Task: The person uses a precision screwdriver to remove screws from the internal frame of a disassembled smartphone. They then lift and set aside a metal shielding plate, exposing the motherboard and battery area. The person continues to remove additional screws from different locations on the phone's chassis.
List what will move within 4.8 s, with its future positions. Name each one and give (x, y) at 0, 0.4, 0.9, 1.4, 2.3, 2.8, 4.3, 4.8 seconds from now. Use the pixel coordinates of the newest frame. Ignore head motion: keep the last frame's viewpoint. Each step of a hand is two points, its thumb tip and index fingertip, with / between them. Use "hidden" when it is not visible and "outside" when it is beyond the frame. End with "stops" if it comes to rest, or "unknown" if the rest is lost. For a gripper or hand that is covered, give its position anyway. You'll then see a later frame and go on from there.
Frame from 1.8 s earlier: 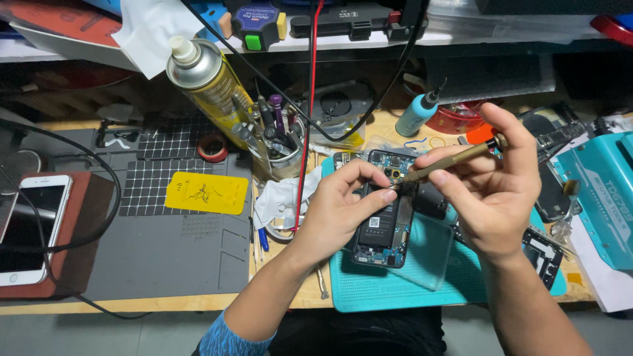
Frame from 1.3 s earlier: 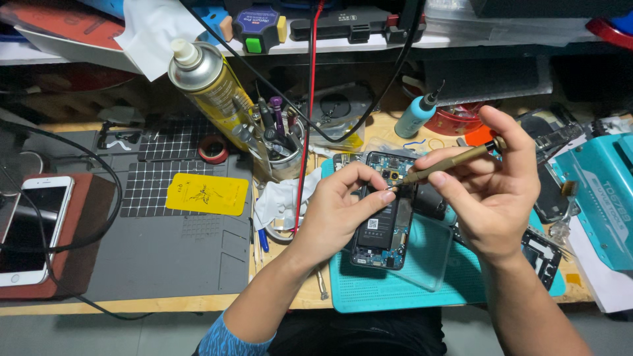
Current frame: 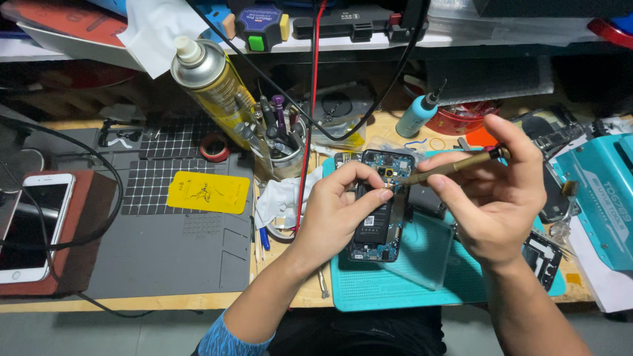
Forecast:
opened smartphone with exposed battery: (381, 208) (381, 208) (378, 205) (386, 205) (386, 202) (389, 199) (375, 186) (377, 187)
brass precision screwdriver: (451, 167) (450, 166) (448, 172) (422, 179) (402, 167) (402, 156) (465, 149) (433, 161)
left hand: (385, 194)/(382, 188) (387, 194)/(384, 188) (388, 197)/(384, 175) (376, 196)/(360, 130) (373, 196)/(357, 131) (376, 190)/(360, 128) (363, 169)/(367, 138) (355, 157)/(367, 141)
right hand: (435, 177)/(486, 123) (432, 178)/(483, 122) (429, 182)/(482, 128) (404, 185)/(442, 148) (391, 168)/(418, 126) (386, 161)/(412, 113) (439, 148)/(457, 116) (403, 174)/(400, 156)

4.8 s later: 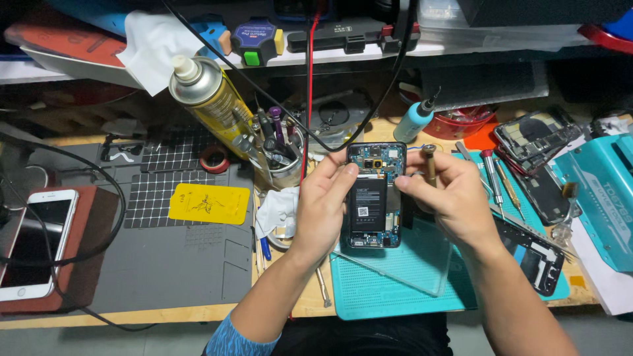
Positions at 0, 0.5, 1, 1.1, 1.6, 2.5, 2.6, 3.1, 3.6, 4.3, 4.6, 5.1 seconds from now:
opened smartphone with exposed battery: (376, 195) (375, 188) (375, 187) (374, 186) (371, 184) (372, 176) (370, 174) (363, 170) (363, 168) (344, 158) (346, 159) (348, 151)
brass precision screwdriver: (430, 168) (428, 168) (432, 172) (432, 173) (437, 169) (435, 184) (433, 183) (420, 185) (433, 179) (420, 169) (415, 170) (416, 163)
left hand: (353, 166)/(364, 149) (367, 184)/(363, 150) (365, 184)/(363, 150) (363, 184)/(362, 152) (359, 174)/(368, 160) (391, 178)/(368, 153) (390, 177)/(368, 152) (383, 173)/(365, 148) (382, 169)/(364, 145) (352, 162)/(360, 139) (355, 157)/(359, 131) (360, 145)/(365, 125)
right hand: (401, 182)/(398, 163) (394, 179)/(393, 161) (399, 185)/(399, 167) (402, 185)/(400, 166) (407, 176)/(403, 166) (402, 194)/(402, 178) (400, 192)/(402, 177) (395, 192)/(395, 195) (405, 184)/(401, 176) (399, 198)/(417, 165) (400, 203)/(414, 163) (403, 202)/(412, 165)

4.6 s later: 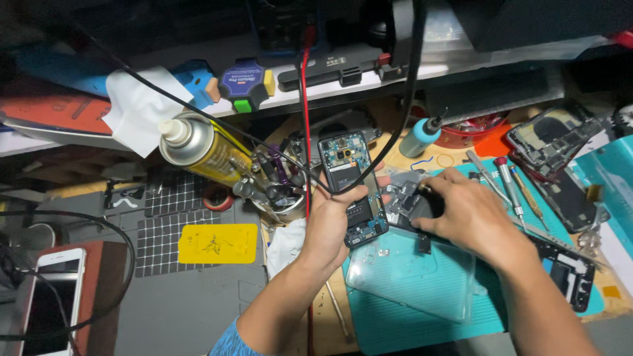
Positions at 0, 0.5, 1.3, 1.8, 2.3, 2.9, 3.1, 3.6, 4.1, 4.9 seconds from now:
opened smartphone with exposed battery: (353, 190) (354, 182) (363, 188) (376, 200) (376, 226) (382, 225) (385, 221) (392, 217) (338, 258) (144, 274)
brass precision screwdriver: (425, 188) (426, 180) (445, 177) (459, 175) (454, 217) (429, 209) (436, 207) (444, 200) (384, 230) (274, 240)
yellow screen protector card: (218, 243) (218, 243) (218, 243) (218, 243) (218, 243) (218, 243) (218, 243) (218, 243) (218, 243) (205, 249)
left hand: (362, 189)/(363, 158) (366, 176)/(369, 151) (370, 180)/(379, 159) (382, 194)/(384, 168) (375, 218)/(377, 191) (377, 222)/(373, 189) (383, 218)/(380, 189) (390, 218)/(390, 190) (331, 251)/(329, 225) (145, 267)/(146, 240)
right hand: (413, 225)/(424, 180) (416, 223)/(422, 182) (415, 210)/(427, 170) (452, 184)/(443, 196) (443, 225)/(438, 213) (407, 222)/(411, 211) (412, 218)/(417, 212) (420, 212)/(424, 211) (365, 249)/(376, 238) (239, 268)/(230, 231)

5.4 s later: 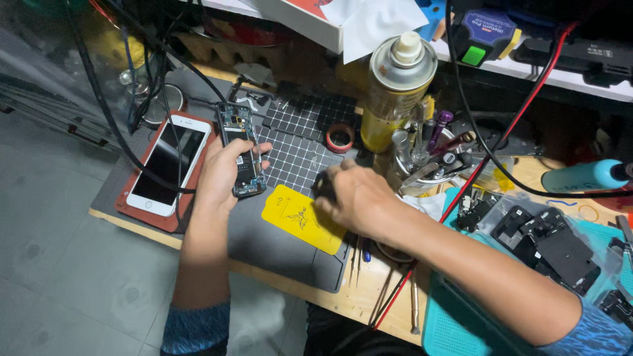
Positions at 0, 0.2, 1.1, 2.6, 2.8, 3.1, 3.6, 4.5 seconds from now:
opened smartphone with exposed battery: (240, 150) (240, 151) (234, 149) (317, 222) (388, 261) (547, 291) (482, 271) (428, 260)
brass precision screwdriver: (324, 184) (336, 166) (349, 157) (565, 199) outside outside outside outside
black grid screw mat: (302, 166) (302, 166) (298, 171) (496, 274) (575, 316) outside outside outside
left hand: (247, 140)/(251, 134) (246, 141)/(249, 132) (235, 133)/(243, 123) (315, 214)/(348, 165) (393, 258)/(430, 210) (572, 292)/(581, 264) (506, 263)/(518, 240) (439, 248)/(456, 220)
right hand: (323, 203)/(336, 179) (339, 180)/(337, 159) (333, 167)/(329, 160) (539, 192)/(530, 214) (608, 231)/(591, 250) outside outside outside/(629, 234)

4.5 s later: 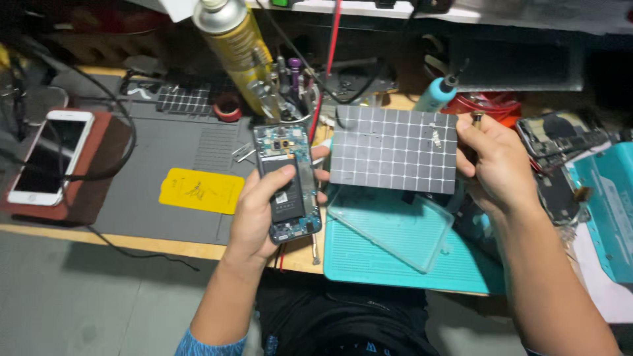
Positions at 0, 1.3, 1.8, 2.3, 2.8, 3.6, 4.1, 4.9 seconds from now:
opened smartphone with exposed battery: (288, 183) (422, 150) (415, 150) (406, 156) (404, 149) (369, 125) (367, 129) (382, 136)
brass precision screwdriver: (477, 122) (596, 159) (582, 160) (517, 140) (465, 137) (429, 187) (438, 152) (518, 124)
black grid screw mat: (394, 149) (537, 160) (529, 160) (518, 134) stops
black motherboard shield plate: (428, 174) (428, 174) (428, 174) (428, 174) (428, 174) (428, 174) (421, 162) (462, 141)
left hand: (290, 168)/(309, 146) (444, 136)/(449, 132) (432, 138)/(440, 133) (414, 147)/(426, 133) (410, 145)/(416, 133) (374, 121)/(384, 107) (369, 131)/(379, 111) (371, 119)/(382, 107)
right hand: (462, 121)/(453, 131) (578, 152)/(570, 166) (571, 157)/(572, 165) (494, 139)/(492, 151) (428, 147)/(434, 130) (410, 209)/(416, 175) (416, 178)/(442, 150) (492, 126)/(497, 139)

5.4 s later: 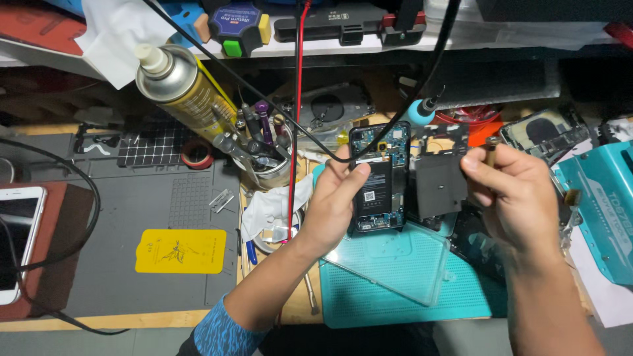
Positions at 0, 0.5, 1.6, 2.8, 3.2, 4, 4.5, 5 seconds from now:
opened smartphone with exposed battery: (379, 178) (382, 180) (382, 180) (373, 189) (378, 195) (374, 204) (380, 211) (378, 212)
brass precision screwdriver: (491, 155) (444, 161) (435, 163) (443, 155) (437, 149) (427, 162) (432, 167) (425, 160)
black motherboard shield plate: (441, 173) (391, 178) (385, 180) (375, 184) (382, 193) (378, 201) (382, 212) (383, 213)
left hand: (365, 167)/(378, 147) (363, 167)/(378, 151) (366, 168)/(381, 152) (353, 160)/(368, 166) (365, 168)/(384, 167) (364, 172)/(379, 179) (376, 182)/(375, 196) (384, 187)/(377, 200)
right hand: (469, 160)/(466, 163) (421, 164)/(421, 168) (410, 163)/(414, 171) (411, 160)/(415, 156) (414, 157)/(413, 155) (413, 180)/(401, 171) (400, 181)/(402, 179) (399, 184)/(401, 176)

